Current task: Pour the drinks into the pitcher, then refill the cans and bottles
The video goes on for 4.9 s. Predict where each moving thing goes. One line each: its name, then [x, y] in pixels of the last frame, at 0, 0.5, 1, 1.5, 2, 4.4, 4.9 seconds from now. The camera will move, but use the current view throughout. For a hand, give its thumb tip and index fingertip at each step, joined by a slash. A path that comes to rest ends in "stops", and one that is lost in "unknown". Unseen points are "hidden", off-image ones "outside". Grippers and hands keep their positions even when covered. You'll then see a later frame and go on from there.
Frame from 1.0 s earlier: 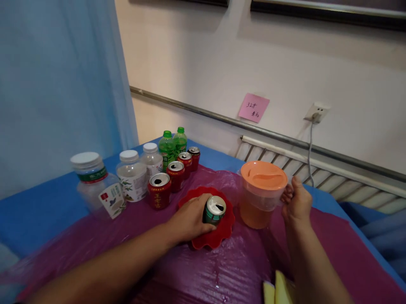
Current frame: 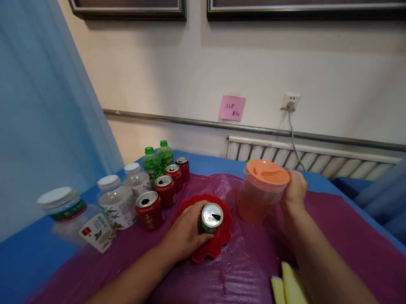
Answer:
green drink can: [210, 220] [209, 222] [208, 225] [211, 227] [212, 219] [343, 199] [343, 199]
red drink can: [150, 211] [150, 211] [150, 211] [150, 211] [150, 211] [150, 211] [140, 213]
left hand: [209, 238]/[213, 208] [209, 240]/[215, 209] [211, 237]/[217, 210] [208, 236]/[217, 209] [209, 236]/[211, 205] [209, 224]/[213, 210] [199, 215]/[210, 215]
right hand: [288, 172]/[286, 175] [307, 168]/[316, 167] [297, 171]/[302, 174] [263, 183]/[263, 185] [221, 193]/[222, 180] [218, 263]/[209, 236] [129, 229]/[135, 204]

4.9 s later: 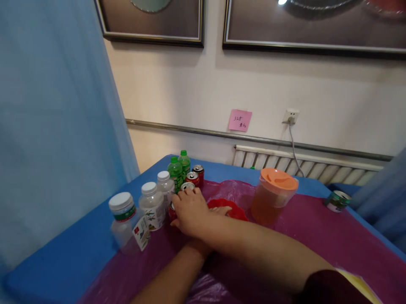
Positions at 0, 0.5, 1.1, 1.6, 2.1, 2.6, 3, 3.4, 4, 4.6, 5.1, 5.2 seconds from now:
clear pitcher with orange lid: [273, 196] [273, 196] [273, 196] [273, 196] [274, 191] [274, 193] [280, 205] [280, 208] [279, 212] stops
red drink can: [174, 211] [224, 176] [233, 208] [227, 207] [222, 202] [224, 207] [229, 213] [233, 215] stops
left hand: [223, 214]/[231, 214] [228, 218]/[228, 209] [236, 223]/[229, 196] [237, 217]/[230, 198] [234, 211]/[225, 195] [232, 219]/[224, 196] [235, 230]/[231, 204] [238, 234]/[234, 207] [238, 235]/[233, 209] stops
right hand: [171, 224]/[173, 203] [226, 187]/[226, 164] [250, 217]/[244, 185] [316, 169]/[317, 168] [298, 177]/[290, 186] [295, 171]/[297, 185] [294, 175]/[300, 186] [288, 179]/[298, 191] [284, 182]/[294, 192] stops

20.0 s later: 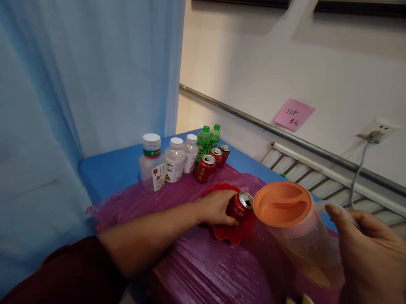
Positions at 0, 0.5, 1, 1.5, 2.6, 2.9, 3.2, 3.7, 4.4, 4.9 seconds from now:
right hand: [329, 207]/[335, 219] [328, 207]/[335, 218] [328, 207]/[335, 218] [329, 206]/[335, 217] [329, 204]/[335, 218] [326, 202]/[331, 219] [324, 201]/[326, 214] stops

